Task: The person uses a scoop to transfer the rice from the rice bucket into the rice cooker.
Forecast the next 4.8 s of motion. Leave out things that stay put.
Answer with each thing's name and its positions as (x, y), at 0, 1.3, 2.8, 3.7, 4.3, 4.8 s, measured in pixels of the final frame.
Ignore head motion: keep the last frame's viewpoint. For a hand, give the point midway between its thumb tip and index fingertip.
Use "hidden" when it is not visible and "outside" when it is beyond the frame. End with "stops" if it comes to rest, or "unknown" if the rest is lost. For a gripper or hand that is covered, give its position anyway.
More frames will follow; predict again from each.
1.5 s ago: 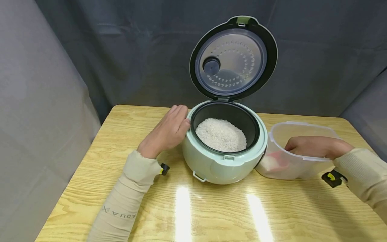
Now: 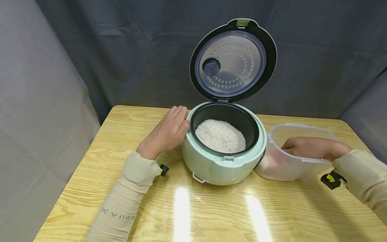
pink plastic scoop: (274, 159) (275, 154) (293, 139) (297, 129) (263, 121) (245, 122)
right hand: (282, 157) (286, 152) (314, 145) (317, 137) (284, 130) (264, 129)

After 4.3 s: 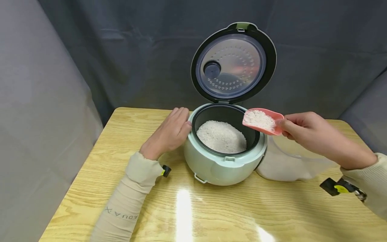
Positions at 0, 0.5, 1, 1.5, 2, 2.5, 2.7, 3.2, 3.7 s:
pink plastic scoop: (264, 122) (246, 123) (241, 126) (238, 128) (238, 123) (250, 124) (260, 120) (299, 118) (340, 123)
right hand: (284, 130) (265, 130) (260, 131) (259, 134) (258, 132) (269, 134) (279, 134) (314, 136) (350, 143)

